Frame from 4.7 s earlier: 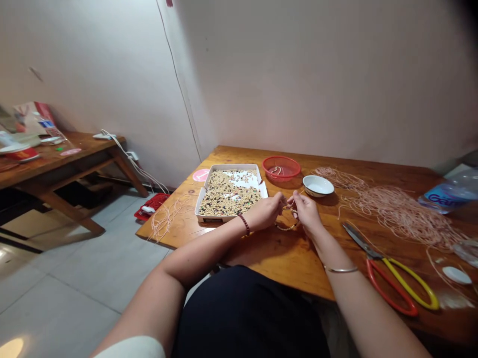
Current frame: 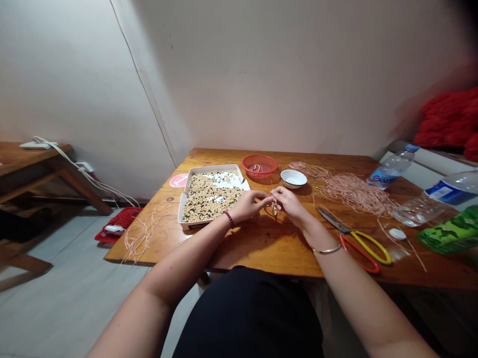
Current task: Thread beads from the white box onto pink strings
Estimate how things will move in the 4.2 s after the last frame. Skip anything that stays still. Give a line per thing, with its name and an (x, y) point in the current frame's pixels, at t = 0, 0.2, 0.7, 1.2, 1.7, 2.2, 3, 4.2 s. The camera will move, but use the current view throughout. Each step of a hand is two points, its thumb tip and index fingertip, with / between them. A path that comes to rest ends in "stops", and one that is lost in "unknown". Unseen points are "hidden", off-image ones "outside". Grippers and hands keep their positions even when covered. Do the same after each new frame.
left hand: (274, 200)/(275, 203) (273, 199)/(274, 203) (274, 200)/(270, 203) (271, 202)/(268, 201) (267, 197)/(267, 198) (271, 194)/(271, 198) (269, 197)/(269, 198) (271, 202)/(264, 207)

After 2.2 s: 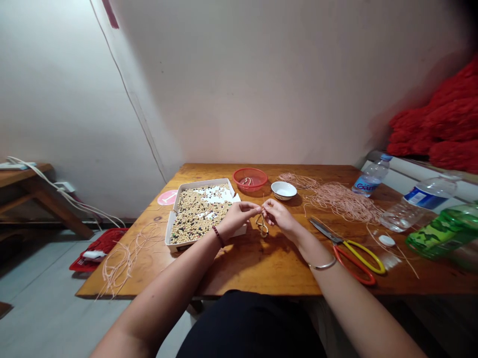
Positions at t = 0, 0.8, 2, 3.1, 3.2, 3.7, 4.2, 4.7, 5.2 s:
left hand: (263, 209)/(263, 212) (261, 212)/(262, 213) (263, 217)/(257, 222) (258, 214)/(256, 213) (258, 214)/(257, 214) (259, 214)/(252, 214) (263, 213)/(250, 212) (261, 214)/(251, 212) (263, 211)/(254, 210)

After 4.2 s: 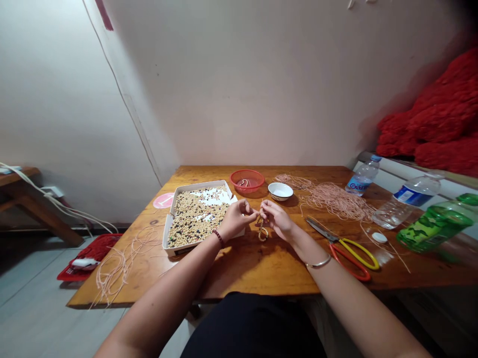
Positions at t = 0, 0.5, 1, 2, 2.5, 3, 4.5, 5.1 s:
left hand: (261, 214)/(249, 213) (259, 215)/(250, 213) (262, 212)/(252, 211) (258, 215)/(259, 212) (258, 215)/(259, 214) (261, 214)/(260, 214) (258, 212)/(259, 214) (256, 210)/(256, 217)

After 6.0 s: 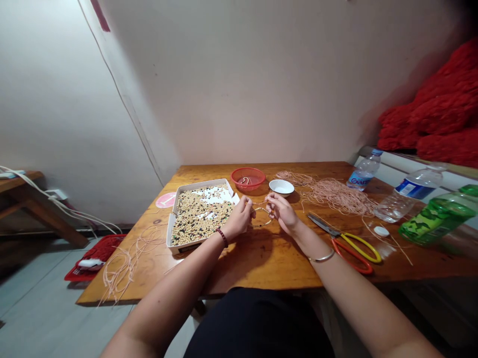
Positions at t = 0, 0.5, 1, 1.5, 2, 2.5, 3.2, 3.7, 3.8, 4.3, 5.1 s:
left hand: (253, 200)/(252, 208) (249, 200)/(248, 207) (246, 199)/(246, 205) (253, 199)/(250, 205) (257, 201)/(252, 207) (256, 199)/(252, 206) (261, 206)/(257, 213) (250, 197)/(248, 203) (250, 196)/(247, 203) (257, 200)/(254, 207) (256, 197)/(254, 198)
right hand: (267, 198)/(268, 201) (270, 196)/(271, 198) (271, 195)/(272, 199) (275, 192)/(278, 197) (271, 194)/(276, 199) (265, 200)/(266, 203) (260, 206)/(258, 218) (262, 203)/(264, 213) (262, 202)/(265, 210) (267, 197)/(272, 206) (265, 199)/(267, 208)

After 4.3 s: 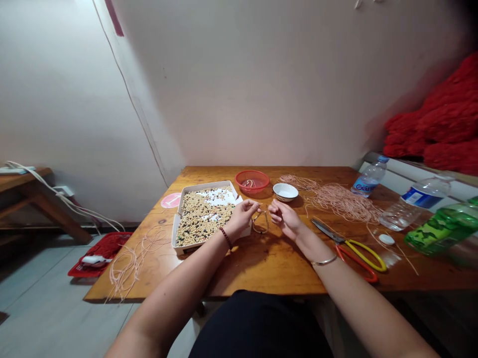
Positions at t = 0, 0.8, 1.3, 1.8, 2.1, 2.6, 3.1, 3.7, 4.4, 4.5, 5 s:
beaded bracelet on pink string: (260, 222) (268, 225) (264, 222) (263, 219) (263, 220) (262, 221) (269, 212) (254, 191) (248, 185) stops
left hand: (263, 203)/(259, 210) (261, 200)/(259, 201) (268, 211)/(266, 210) (266, 210)/(264, 210) (266, 208)/(263, 211) (260, 203)/(257, 209) (256, 208)/(256, 208) (253, 207)/(256, 206) stops
right hand: (272, 200)/(277, 210) (271, 202)/(272, 211) (271, 200)/(269, 209) (266, 204)/(267, 212) (266, 205)/(268, 212) (265, 207)/(263, 211) (266, 198)/(270, 204) (248, 174)/(250, 181) (290, 197)/(296, 193) (299, 205)/(304, 202) (302, 206)/(305, 204)

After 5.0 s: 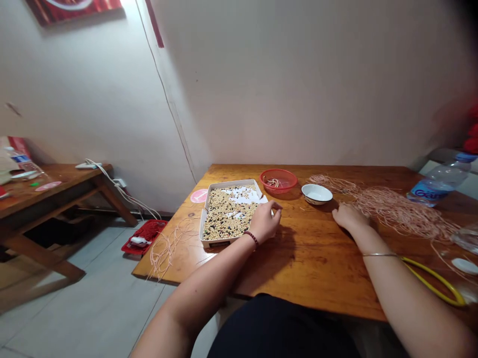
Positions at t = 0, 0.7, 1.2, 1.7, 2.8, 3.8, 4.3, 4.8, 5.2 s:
single pink string: hidden (337, 218) (334, 212) (300, 211) (293, 219) (291, 213) (311, 217) (323, 221) (307, 227)
pile of pink strings: (398, 212) (398, 212) (400, 211) (392, 217) (395, 222) stops
left hand: (280, 210)/(283, 209) (280, 209)/(283, 209) (282, 210)/(285, 210) (293, 223)/(293, 210) (292, 227)/(291, 220) (285, 219)/(292, 214) (294, 221)/(291, 214) (291, 229)/(287, 230) (293, 227)/(290, 227)
right hand: (336, 208)/(340, 206) (338, 207)/(339, 203) (331, 196)/(332, 193) (299, 215)/(294, 209) (297, 221)/(288, 214) (302, 216)/(291, 204) (312, 203)/(305, 193) (331, 202)/(334, 203) (306, 227)/(305, 228)

